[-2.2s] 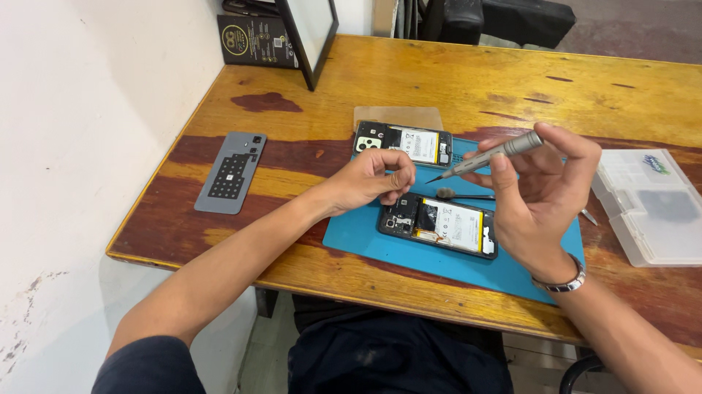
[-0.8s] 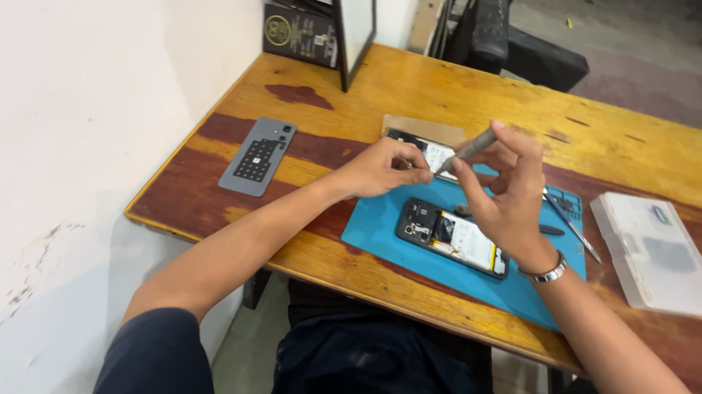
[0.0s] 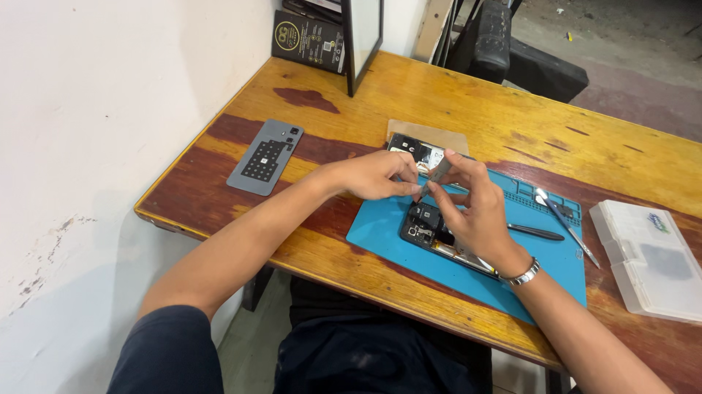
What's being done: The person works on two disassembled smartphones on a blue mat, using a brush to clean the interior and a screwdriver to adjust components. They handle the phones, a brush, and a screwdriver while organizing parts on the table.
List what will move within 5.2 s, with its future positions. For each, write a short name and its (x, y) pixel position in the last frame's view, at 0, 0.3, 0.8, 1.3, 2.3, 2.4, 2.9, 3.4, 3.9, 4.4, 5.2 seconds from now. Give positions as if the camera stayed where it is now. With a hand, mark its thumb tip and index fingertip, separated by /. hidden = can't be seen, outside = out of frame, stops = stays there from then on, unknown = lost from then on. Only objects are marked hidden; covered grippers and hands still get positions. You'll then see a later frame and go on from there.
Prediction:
gray precision screwdriver: (437, 174) (441, 171) (443, 176) (440, 179) (446, 180) (445, 181) (447, 180) (489, 164) (496, 163) (496, 165) (474, 173)
left hand: (415, 193)/(415, 199) (393, 141)/(393, 143) (363, 158)/(366, 143) (367, 183)/(371, 173) (365, 193)/(365, 185) (368, 189)/(365, 184) (419, 165)/(405, 176) (429, 165)/(426, 178) (435, 167)/(424, 182) (430, 179)/(423, 187) (432, 206)/(434, 197)
right hand: (431, 188)/(448, 151) (443, 188)/(457, 153) (449, 193)/(454, 161) (441, 201)/(449, 161) (443, 202)/(456, 155) (444, 200)/(455, 157) (440, 195)/(460, 157) (480, 173)/(523, 148) (487, 173)/(536, 149) (486, 176)/(535, 149) (464, 185)/(498, 149)

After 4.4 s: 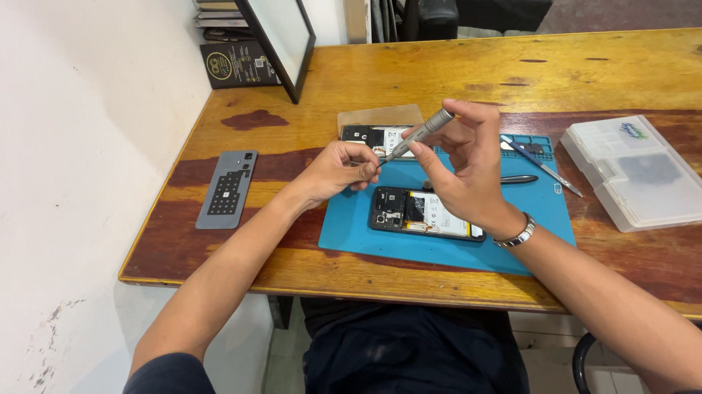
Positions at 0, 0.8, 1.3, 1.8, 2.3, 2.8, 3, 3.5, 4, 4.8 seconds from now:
gray precision screwdriver: (418, 135) (401, 149) (401, 154) (398, 158) (396, 156) (396, 160) stops
left hand: (375, 165)/(376, 173) (388, 189)/(388, 179) (383, 162)/(392, 184) (383, 163)/(384, 186) (340, 136)/(343, 143) (329, 186)/(332, 176) (328, 190)/(332, 176) (334, 188)/(332, 180) (327, 172)/(329, 171) (336, 166)/(333, 165)
right hand: (416, 147)/(446, 107) (400, 163)/(412, 119) (401, 164)/(401, 124) (399, 167)/(399, 128) (397, 175)/(397, 132) (401, 180)/(401, 131) (398, 184)/(402, 130) (396, 200)/(400, 135) stops

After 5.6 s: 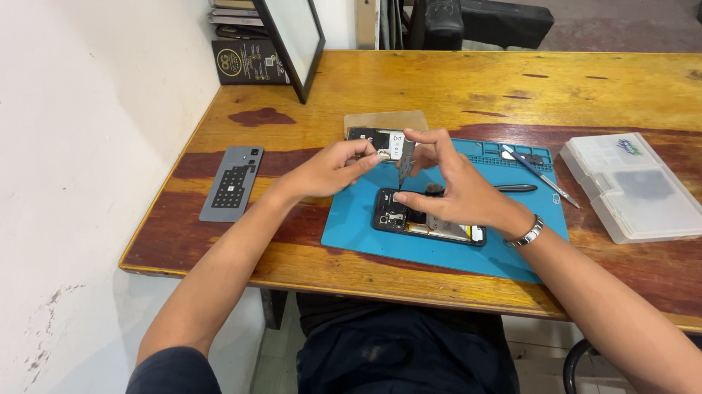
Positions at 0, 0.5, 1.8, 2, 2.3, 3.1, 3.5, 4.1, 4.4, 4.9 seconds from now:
gray precision screwdriver: (405, 161) (421, 146) (403, 166) (390, 181) (388, 184) (373, 193) (378, 191) stops
left hand: (378, 159)/(370, 172) (381, 161)/(383, 170) (378, 195)/(378, 204) (371, 199)/(366, 215) (366, 202)/(360, 218) (338, 151)/(325, 157) (324, 186)/(327, 175) (333, 180)/(327, 178) (327, 183)/(328, 177) (331, 175)/(324, 173)
right hand: (400, 202)/(406, 134) (417, 157)/(444, 118) (400, 179)/(419, 136) (389, 192)/(398, 148) (388, 197)/(395, 153) (386, 206)/(377, 168) (391, 203)/(379, 163) (386, 211)/(374, 168) stops

